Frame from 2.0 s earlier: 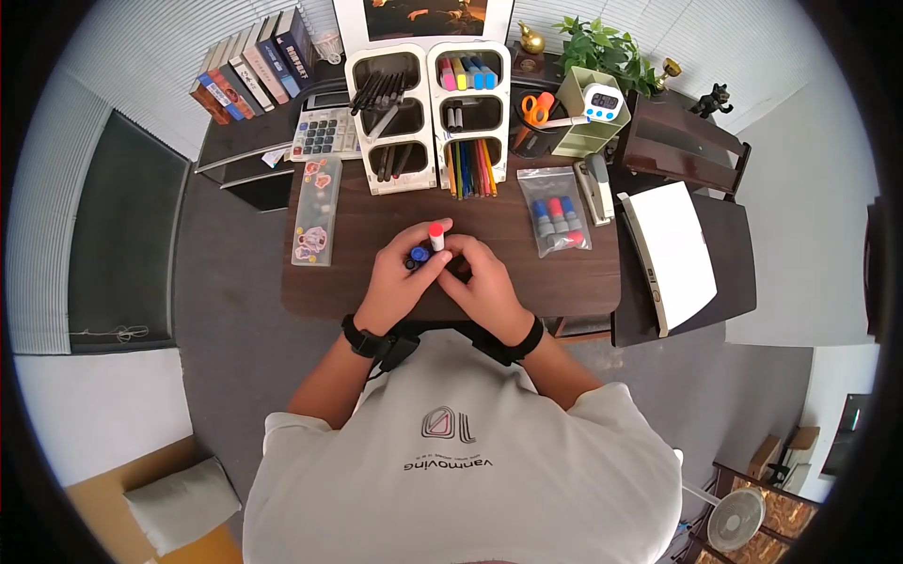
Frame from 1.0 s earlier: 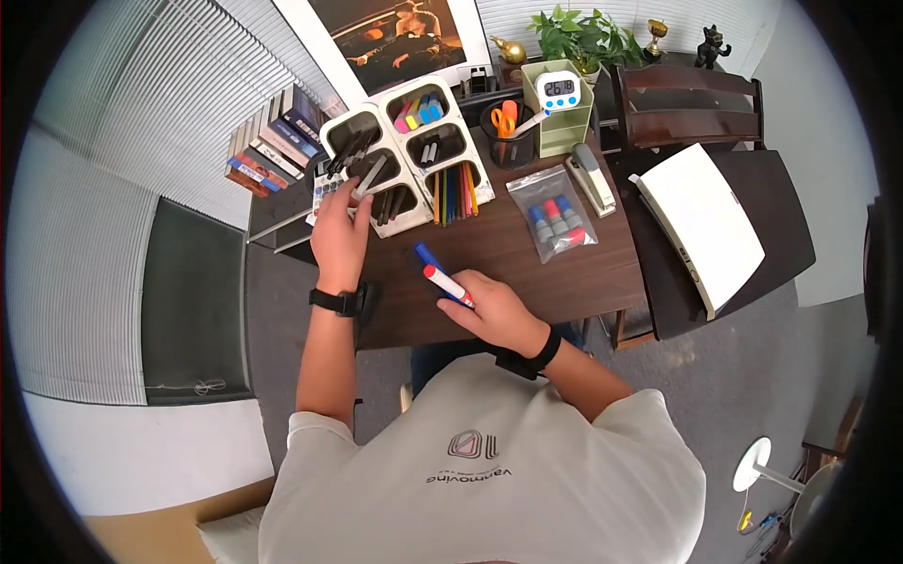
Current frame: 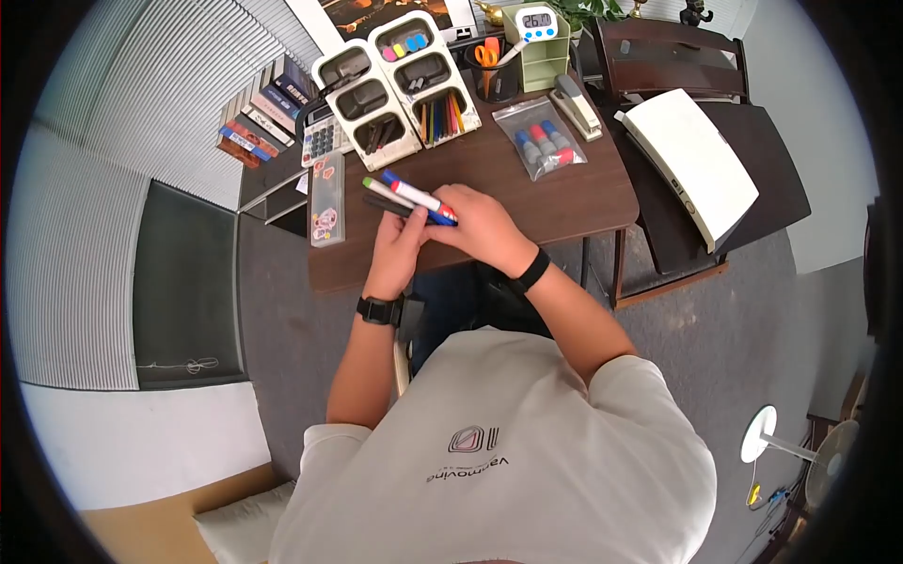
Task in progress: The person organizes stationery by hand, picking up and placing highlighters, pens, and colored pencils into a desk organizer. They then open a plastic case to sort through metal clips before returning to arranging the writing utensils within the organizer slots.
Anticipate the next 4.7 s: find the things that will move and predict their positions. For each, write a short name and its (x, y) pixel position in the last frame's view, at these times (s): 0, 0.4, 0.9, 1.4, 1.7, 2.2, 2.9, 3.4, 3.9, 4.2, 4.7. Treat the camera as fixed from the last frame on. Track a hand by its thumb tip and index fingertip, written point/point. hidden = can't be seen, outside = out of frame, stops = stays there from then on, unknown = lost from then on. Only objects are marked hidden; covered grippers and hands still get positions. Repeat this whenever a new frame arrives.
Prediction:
white marker with red cap: (422, 199) (423, 194) (426, 196) (426, 177) (365, 116) (348, 115) stops
blue marker: (416, 200) (405, 188) (402, 195) (392, 193) (382, 200) (375, 206) (366, 115) (359, 107) stops
black pen: (391, 206) (391, 203) (393, 210) (385, 209) (374, 218) (363, 225) (359, 227) (368, 222) (370, 226) (370, 229) (409, 111)
white pen with green tip: (391, 195) (390, 192) (389, 202) (382, 198) (374, 208) (371, 215) (369, 218) (375, 212) (378, 105) (370, 101) (370, 101)
left hand: (419, 209)/(420, 193) (410, 207)/(412, 187) (406, 210)/(401, 191) (386, 203)/(385, 184) (374, 204)/(375, 188) (366, 205)/(368, 189) (357, 205)/(365, 190) (348, 198)/(375, 184) (339, 202)/(370, 192) (335, 204)/(369, 188) (359, 200)/(379, 181)
right hand: (429, 230)/(442, 208) (429, 214)/(420, 181) (429, 214)/(426, 186) (442, 202)/(442, 177) (388, 143)/(374, 127) (346, 150)/(339, 123) (355, 122)/(351, 99) (384, 220)/(383, 198) (370, 115)/(364, 96) (360, 174)/(354, 146) (382, 115)/(371, 94)

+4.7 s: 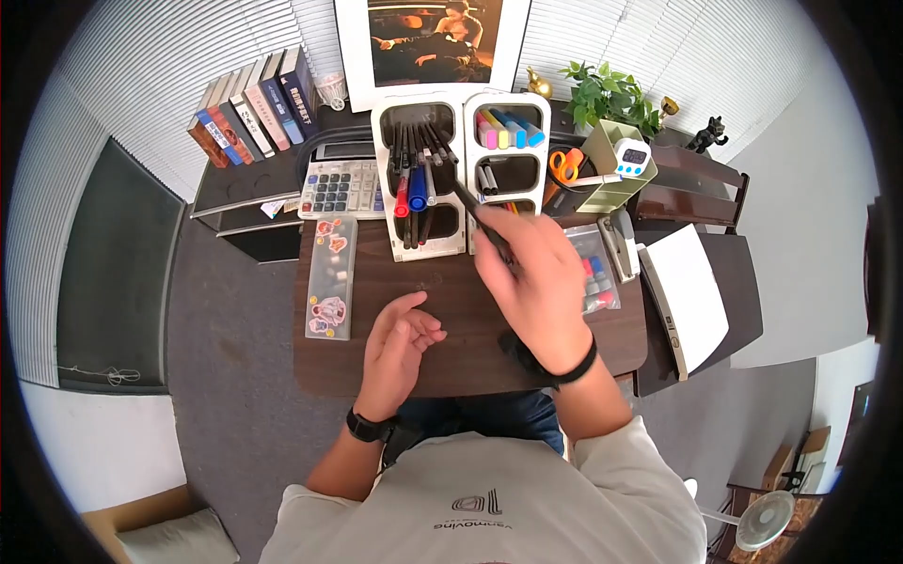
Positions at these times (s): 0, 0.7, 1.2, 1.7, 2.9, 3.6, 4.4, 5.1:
black pen: (483, 219) (481, 223) (479, 227) (440, 181) stops
brown kraft pen: hidden hidden hidden hidden (452, 318) (481, 311) (488, 286) (435, 229)
brown kraft pen: hidden hidden hidden hidden (441, 323) (456, 326) (443, 338) (410, 335)
brown kraft pen: hidden hidden hidden hidden (434, 316) (441, 312) (423, 305) (381, 288)
left hand: (401, 320)/(424, 294) (389, 308)/(397, 279) (374, 316)/(384, 285) (374, 315)/(387, 285) (449, 329)/(451, 313) (451, 330)/(457, 322) (422, 311)/(432, 303) (378, 291)/(394, 283)
right hand: (485, 244)/(488, 216) (448, 322)/(446, 305) (504, 259)/(516, 235) (431, 272)/(422, 244) (465, 342)/(470, 325) (472, 349)/(476, 318) (459, 333)/(460, 295) (413, 247)/(404, 238)

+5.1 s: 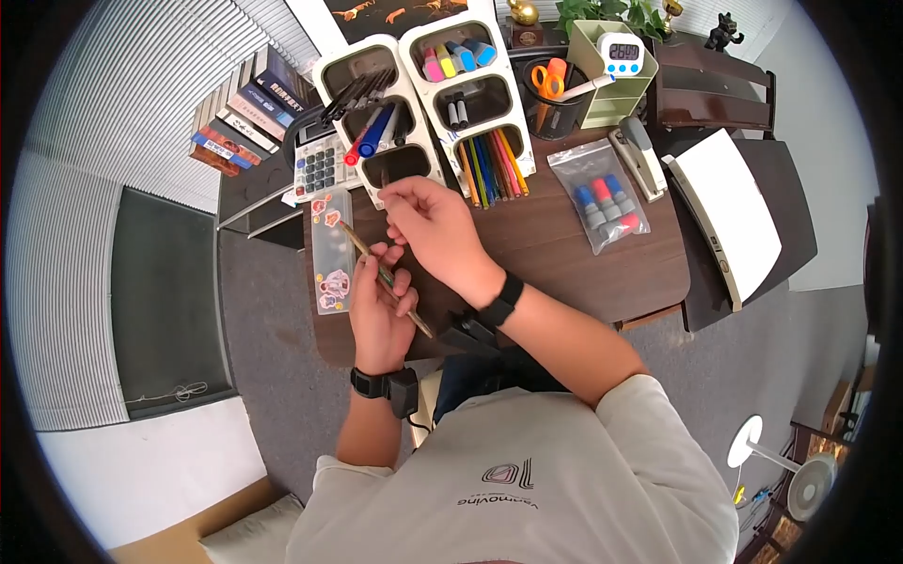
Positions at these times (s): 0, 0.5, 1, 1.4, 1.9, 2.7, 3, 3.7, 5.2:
brown kraft pen: (399, 298) (403, 283) (424, 210) (407, 177) stops
brown kraft pen: (368, 254) (352, 252) (326, 216) (355, 254) (424, 175) stops
bunch of colored pencils: (490, 168) (490, 168) (490, 168) (490, 168) (490, 168) (490, 168) (484, 174) (481, 256) (449, 256)
left hand: (368, 257)/(383, 246) (354, 259)/(367, 246) (339, 205)/(346, 198) (338, 240)/(372, 226) (359, 181)/(339, 163) (374, 187)/(362, 178) (458, 220)/(457, 196) (511, 245)/(519, 245) (477, 254)/(458, 235)
right hand: (389, 205)/(381, 198) (421, 301)/(423, 274) (438, 249)/(437, 221) (411, 262)/(413, 220) (418, 228)/(417, 203) (558, 182)/(539, 159) (497, 147)/(458, 167) (507, 337)/(501, 340) (466, 278)/(453, 233)

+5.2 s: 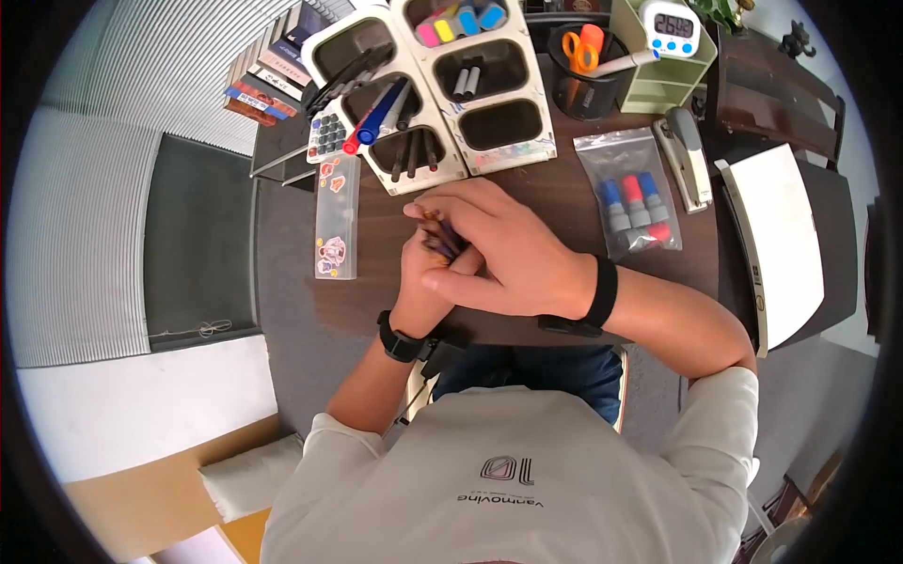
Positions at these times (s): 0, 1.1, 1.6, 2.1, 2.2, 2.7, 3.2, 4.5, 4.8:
bunch of colored pencils: (443, 240) (467, 211) (432, 209) (421, 210) (425, 212) (419, 208) (419, 209) (426, 179) (428, 182)
reddish-brown colored pencil: hidden (491, 202) (443, 194) (485, 167) (491, 149) (488, 156) stops
blue colored pencil: hidden (476, 214) (434, 218) (426, 218) (431, 220) (461, 208) (492, 186) (496, 147) (498, 151)
dark blue colored pencil: hidden hidden hidden (443, 212) (449, 215) (486, 208) (512, 193) (539, 205) (540, 188)
yellow colored pencil: hidden (474, 197) (454, 204) (434, 211) (430, 212) (431, 202) (433, 214) (439, 176) (439, 179)
light orange colored pencil: hidden hidden (431, 201) (421, 202) (423, 206) (425, 201) (426, 207) (431, 178) (431, 177)
left hand: (472, 243)/(454, 219) (472, 248)/(482, 254) (450, 244)/(466, 244) (444, 248)/(464, 248) (447, 248)/(466, 248) (447, 243)/(470, 252) (445, 245)/(470, 244) (452, 199)/(480, 187) (450, 196)/(481, 183)
right hand: (436, 276)/(431, 222) (457, 226)/(435, 238) (466, 242)/(470, 239) (505, 157)/(474, 174) (493, 180)/(464, 182) (472, 224)/(473, 247) (515, 147)/(505, 179) (512, 164)/(505, 196) (526, 155)/(510, 193)

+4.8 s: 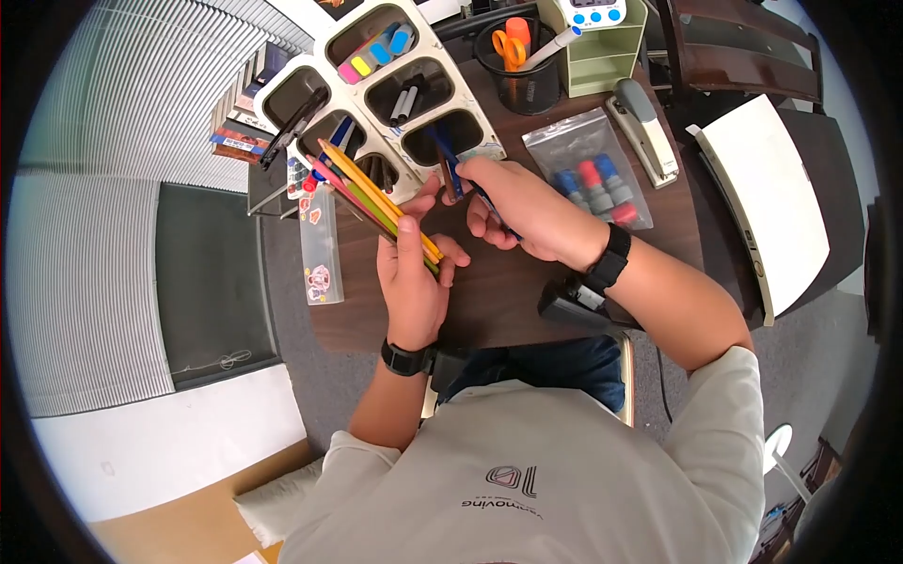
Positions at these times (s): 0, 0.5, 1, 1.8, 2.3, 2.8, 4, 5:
bunch of colored pencils: (378, 206) (365, 225) (358, 251) (366, 248) (382, 228) (392, 264) (382, 268) (389, 280)
dark blue colored pencil: (480, 193) (458, 157) (434, 162) (418, 176) (428, 171) stops
yellow colored pencil: (385, 202) (372, 224) (358, 249) (365, 246) (382, 229) (390, 265) (416, 171) (418, 170)
light orange colored pencil: (378, 202) (364, 226) (348, 250) (354, 247) (370, 231) (374, 249) (363, 258) (373, 281)
dark green colored pencil: hidden hidden hidden hidden hidden hidden (411, 299) (397, 271)
pink colored pencil: (360, 206) (352, 225) (348, 254) (352, 243) (357, 211) (375, 240) (370, 248) (374, 254)
left hand: (397, 216)/(428, 198) (385, 238)/(414, 226) (380, 270)/(407, 262) (385, 267)/(413, 258) (403, 250)/(433, 237) (402, 280)/(441, 291) (384, 274)/(440, 279) (409, 301)/(444, 316)
right hand: (463, 163)/(457, 203) (497, 164)/(495, 158) (467, 205)/(445, 153) (444, 199)/(419, 170) (457, 196)/(432, 164) (439, 296)/(380, 274) (461, 179)/(430, 147) (444, 268)/(422, 258)

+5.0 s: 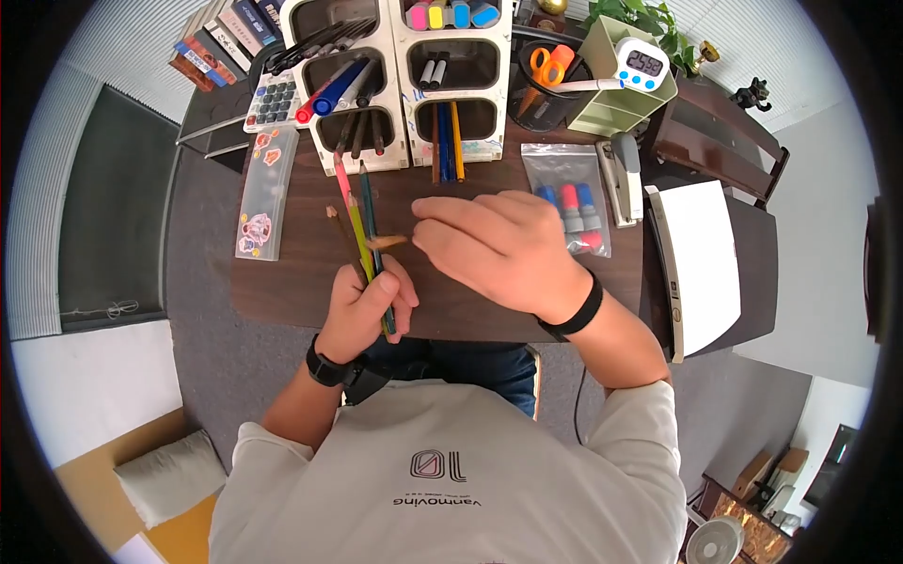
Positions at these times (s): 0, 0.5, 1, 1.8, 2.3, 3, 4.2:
bunch of colored pencils: (363, 247) (356, 245) (342, 241) (361, 249) (354, 250) (352, 250) (362, 262)
light orange colored pencil: (391, 241) (395, 258) (482, 157) (461, 142) stops
dark green colored pencil: (374, 240) (367, 239) (350, 239) (381, 243) (490, 200) (468, 151) (469, 146)
pink colored pencil: (353, 214) (347, 214) (333, 226) (362, 228) (360, 235) (357, 234) (492, 152)
left hand: (386, 275)/(410, 298) (384, 260)/(404, 286) (353, 238)/(386, 272) (384, 266)/(409, 299) (366, 255)/(410, 292) (361, 252)/(408, 290) (381, 259)/(422, 294)
right hand: (444, 248)/(434, 231) (420, 270)/(418, 257) (492, 159)/(480, 136) (427, 265)/(385, 237) (469, 203)/(462, 176) (484, 172)/(475, 137) (495, 161)/(489, 133)

